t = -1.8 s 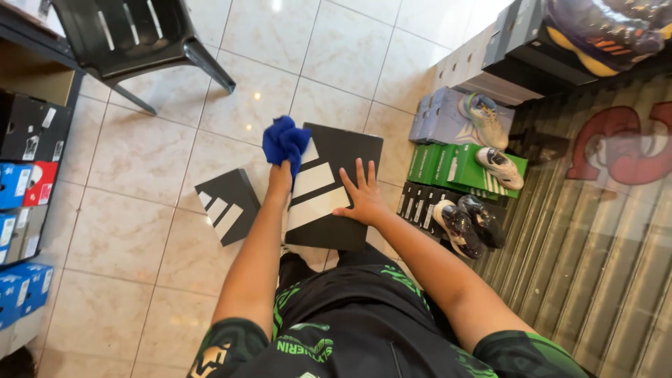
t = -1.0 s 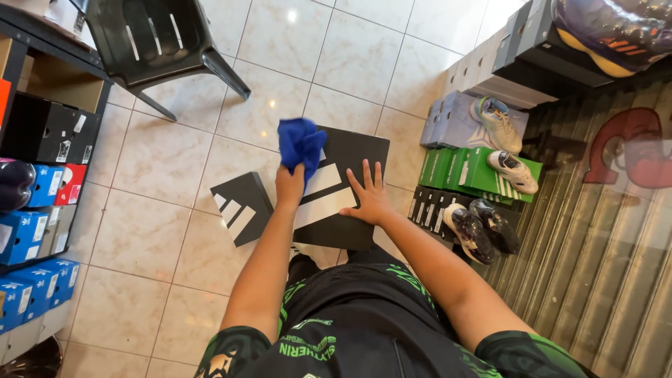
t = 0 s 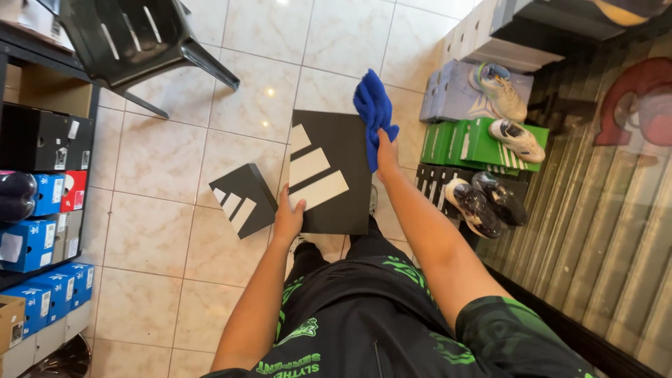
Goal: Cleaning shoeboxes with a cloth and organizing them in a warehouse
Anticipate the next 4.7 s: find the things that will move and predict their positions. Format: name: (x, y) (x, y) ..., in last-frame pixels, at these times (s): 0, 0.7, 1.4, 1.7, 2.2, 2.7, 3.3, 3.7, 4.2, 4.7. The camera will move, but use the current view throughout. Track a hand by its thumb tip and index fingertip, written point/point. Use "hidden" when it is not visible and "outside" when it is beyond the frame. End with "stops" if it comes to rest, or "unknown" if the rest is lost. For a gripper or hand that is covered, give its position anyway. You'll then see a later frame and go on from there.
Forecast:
blue cleaning cloth: (374, 110) (331, 236) (401, 138) (341, 118) (292, 121) (298, 195) (285, 224) (275, 224) (371, 166) (397, 139)
black Adidas shoebox with white stripes: (330, 172) (330, 172) (333, 171) (336, 173) (340, 177) (331, 173) (334, 173) (321, 177) (366, 179) (377, 180)
left hand: (303, 199)/(286, 183) (304, 197)/(286, 180) (307, 198)/(289, 184) (311, 199)/(289, 187) (311, 195)/(291, 185) (298, 212)/(273, 185) (268, 210)/(270, 210) (255, 201)/(252, 204) (370, 161)/(357, 137) (411, 152)/(415, 135)
right hand: (376, 126)/(381, 125) (298, 216)/(313, 211) (399, 150)/(405, 135) (335, 106)/(343, 106) (309, 113)/(309, 113) (317, 197)/(311, 186) (321, 164)/(295, 153) (328, 189)/(306, 156) (429, 180)/(456, 139) (442, 193)/(462, 156)

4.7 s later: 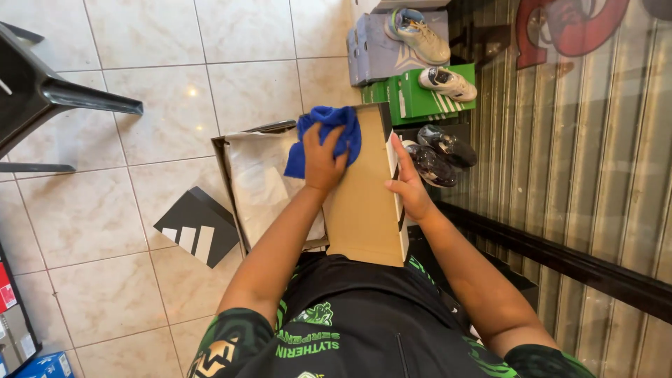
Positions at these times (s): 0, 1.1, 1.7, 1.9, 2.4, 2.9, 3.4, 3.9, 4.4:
blue cleaning cloth: (328, 136) (329, 231) (226, 284) (250, 258) (232, 263) (244, 288) (338, 300) (363, 238) (366, 216)
black Adidas shoebox with white stripes: (320, 189) (312, 195) (272, 196) (275, 189) (271, 197) (310, 235) (405, 287) (407, 247) (397, 235)
left hand: (346, 145)/(343, 127) (327, 248)/(327, 238) (232, 250)/(224, 263) (259, 227)/(235, 215) (250, 240)/(240, 220) (283, 271)/(278, 232) (378, 298)/(375, 254) (388, 244)/(384, 220) (378, 223)/(387, 205)
right hand: (389, 181)/(397, 137) (388, 188)/(394, 140) (303, 203)/(320, 169) (302, 206)/(316, 183) (300, 216)/(314, 196) (333, 270)/(351, 244) (397, 318)/(398, 302) (397, 266)/(391, 263) (371, 258)/(373, 253)

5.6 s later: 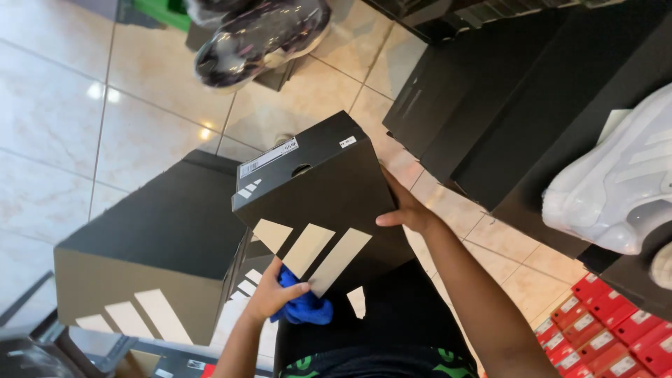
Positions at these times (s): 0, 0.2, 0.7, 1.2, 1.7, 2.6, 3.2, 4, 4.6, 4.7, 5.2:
blue cleaning cloth: (302, 301) (232, 295) (196, 340) (263, 310) (335, 216) (357, 138) (344, 128) (346, 188) (315, 359) outside (116, 346)
black Adidas shoebox with white stripes: (323, 215) (308, 244) (277, 320) (293, 229) (362, 129) (376, 54) (381, 64) (375, 63) stops
left hand: (309, 286)/(298, 251) (201, 271)/(222, 240) (241, 324)/(227, 225) (251, 270)/(250, 228) (325, 177)/(302, 161) (357, 111)/(338, 98) (338, 106)/(327, 94) (329, 175)/(329, 173) outside/(275, 346) outside/(231, 374) (148, 337)/(151, 324)
right hand: (378, 219)/(362, 163) (370, 242)/(354, 167) (335, 255)/(302, 193) (384, 227)/(381, 209) (374, 165)/(382, 161) (372, 106)/(380, 107) (381, 120)/(391, 118) (342, 195)/(356, 165) (320, 365)/(305, 319) outside/(255, 346) (152, 362)/(105, 339)

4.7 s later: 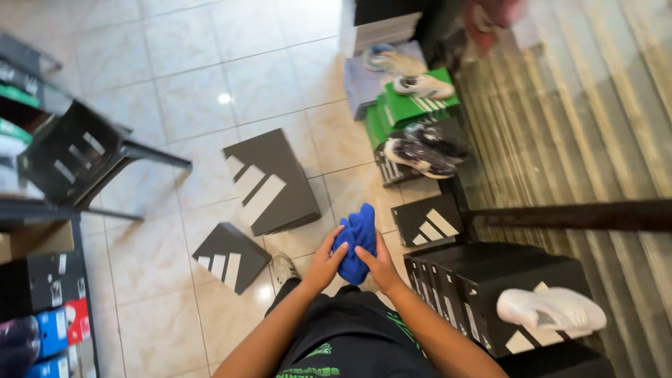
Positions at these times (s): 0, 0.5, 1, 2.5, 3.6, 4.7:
blue cleaning cloth: (356, 243) (271, 179) (261, 127) (272, 236) (236, 172) (236, 205)
black Adidas shoebox with white stripes: (268, 181) (268, 181) (270, 180) (266, 176) (266, 172) (244, 164)
left hand: (346, 242)/(344, 222) (244, 199)/(241, 198) (257, 193)/(246, 200) (251, 190)/(243, 198) (231, 161)/(231, 156) (250, 189)/(259, 181)
right hand: (355, 245)/(363, 223) (266, 202)/(278, 171) (255, 151)/(253, 133) (276, 219)/(264, 221) (266, 186)/(278, 153) (267, 185)/(275, 159)

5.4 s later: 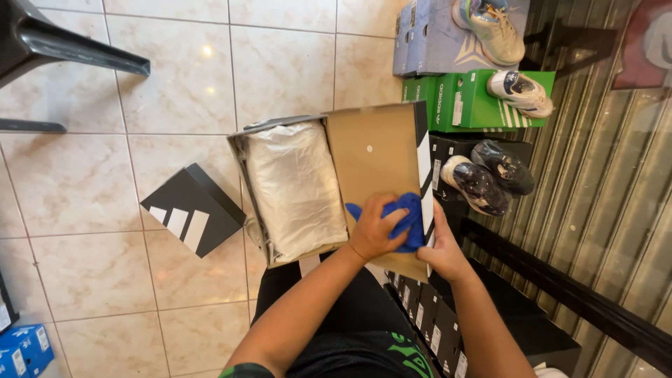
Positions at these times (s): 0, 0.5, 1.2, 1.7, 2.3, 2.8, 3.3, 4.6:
blue cleaning cloth: (397, 220) (392, 241) (209, 293) (243, 251) (299, 297) (217, 188) (223, 240) (399, 216)
black Adidas shoebox with white stripes: (334, 189) (338, 188) (287, 192) (296, 186) (293, 186) (301, 190) (325, 202) (435, 236)
left hand: (410, 227)/(409, 208) (407, 250)/(409, 235) (239, 255)/(241, 272) (276, 212)/(257, 192) (325, 252)/(322, 255) (248, 151)/(241, 136) (276, 230)/(276, 193) (422, 224)/(418, 208)
right hand: (419, 253)/(426, 193) (421, 254)/(433, 192) (270, 258)/(281, 208) (321, 196)/(335, 185) (339, 159)/(346, 133) (328, 220)/(320, 223) (320, 227)/(325, 221) (411, 251)/(410, 256)

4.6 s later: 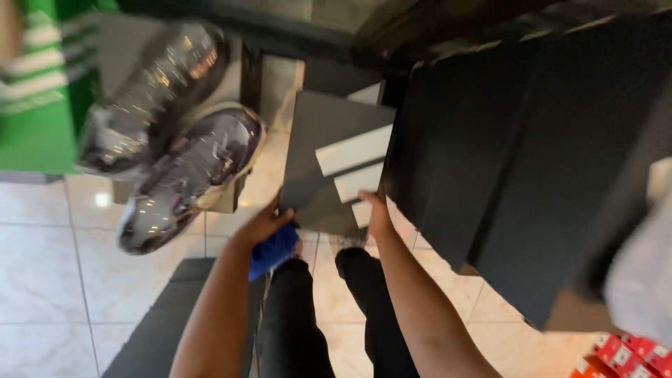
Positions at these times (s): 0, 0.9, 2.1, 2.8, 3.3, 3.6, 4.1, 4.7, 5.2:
blue cleaning cloth: (273, 250) (301, 208) (318, 352) outside outside outside outside (117, 357) (276, 374)
black Adidas shoebox with white stripes: (336, 163) (349, 121) (336, 120) stops
left hand: (297, 206)/(284, 184) (309, 165)/(297, 150) (288, 359)/(286, 340) outside outside outside outside outside outside
right hand: (359, 192)/(376, 177) (367, 144)/(384, 140) (319, 347)/(308, 309) outside outside outside outside (119, 376)/(127, 344) (262, 357)/(260, 355)

